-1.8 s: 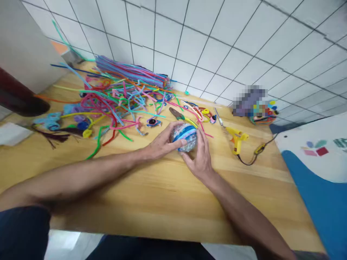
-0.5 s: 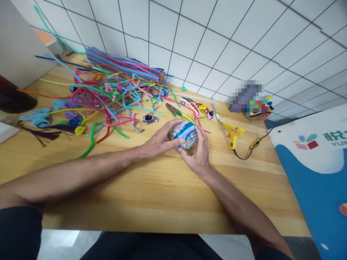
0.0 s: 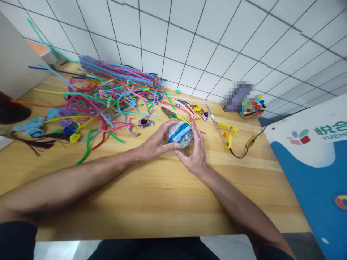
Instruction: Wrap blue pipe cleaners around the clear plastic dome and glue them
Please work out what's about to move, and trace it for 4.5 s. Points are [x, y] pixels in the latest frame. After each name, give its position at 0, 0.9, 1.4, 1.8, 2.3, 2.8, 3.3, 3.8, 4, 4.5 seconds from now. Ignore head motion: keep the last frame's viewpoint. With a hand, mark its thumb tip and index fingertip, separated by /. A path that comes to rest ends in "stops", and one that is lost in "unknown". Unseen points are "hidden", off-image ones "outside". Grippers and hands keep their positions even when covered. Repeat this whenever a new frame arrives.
left hand: [179, 147]/[180, 122] [178, 144]/[178, 124] [177, 143]/[178, 124] [176, 143]/[178, 124] [176, 143]/[178, 124] [176, 144]/[178, 123] [175, 140]/[178, 123] stops
right hand: [175, 148]/[192, 126] [172, 149]/[188, 128] [172, 150]/[187, 129] [172, 149]/[187, 128] [172, 149]/[186, 128] [172, 149]/[186, 129] [172, 148]/[186, 128] [172, 150]/[185, 129] [172, 152]/[185, 132] [173, 150]/[184, 133]

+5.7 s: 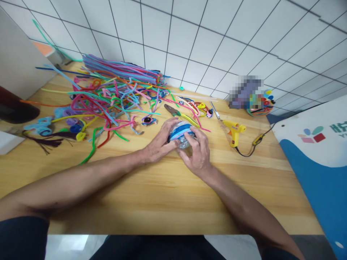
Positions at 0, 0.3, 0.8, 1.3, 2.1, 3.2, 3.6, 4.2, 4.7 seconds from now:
right hand: [178, 147]/[184, 132] [177, 148]/[184, 133] [177, 147]/[183, 134] [177, 148]/[182, 134] [176, 148]/[182, 134] [177, 146]/[182, 133] [178, 147]/[183, 132] [218, 134]/[214, 144] [211, 139]/[207, 149]

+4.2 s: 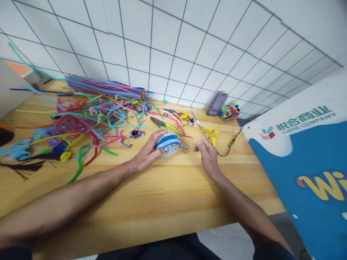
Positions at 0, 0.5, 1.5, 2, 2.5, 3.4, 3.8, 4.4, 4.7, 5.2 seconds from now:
clear plastic dome wrapped with blue pipe cleaners: [168, 144] [168, 144] [166, 142] [162, 138] [176, 155] [167, 140] stops
left hand: [164, 150]/[167, 133] [163, 151]/[165, 133] [167, 151]/[166, 132] [162, 148]/[158, 124] [119, 138]/[166, 126] [168, 149]/[166, 129] [166, 151]/[169, 131] [165, 151]/[168, 132] stops
right hand: [197, 140]/[195, 149] [192, 145]/[191, 154] [191, 151]/[190, 157] [190, 153]/[188, 157] [130, 194]/[131, 181] [174, 156]/[178, 142] [174, 157]/[178, 143] stops

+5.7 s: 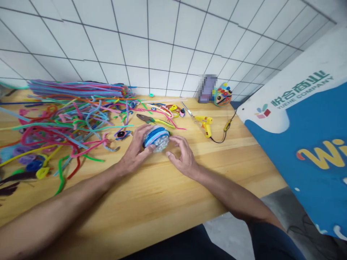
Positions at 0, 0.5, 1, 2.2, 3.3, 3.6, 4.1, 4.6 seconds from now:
yellow hot glue gun: [205, 123] [205, 122] [191, 131] [184, 142] [183, 148] stops
right hand: [167, 151]/[169, 138] [201, 125]/[206, 124] [186, 138]/[187, 143] [179, 148]/[178, 148] [182, 152]/[177, 145] stops

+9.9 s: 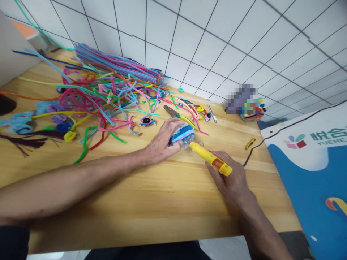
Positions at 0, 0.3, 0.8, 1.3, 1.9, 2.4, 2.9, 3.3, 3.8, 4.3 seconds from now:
yellow hot glue gun: [210, 158] [209, 157] [209, 159] [211, 157] [231, 144] [231, 128] [225, 130] stops
right hand: [208, 163]/[204, 153] [207, 162]/[204, 153] [207, 163]/[204, 154] [209, 162]/[207, 154] [220, 148]/[218, 147] [224, 129]/[224, 130] [225, 132]/[232, 128] [204, 144]/[204, 148] [201, 147]/[201, 152] [202, 143]/[200, 151]

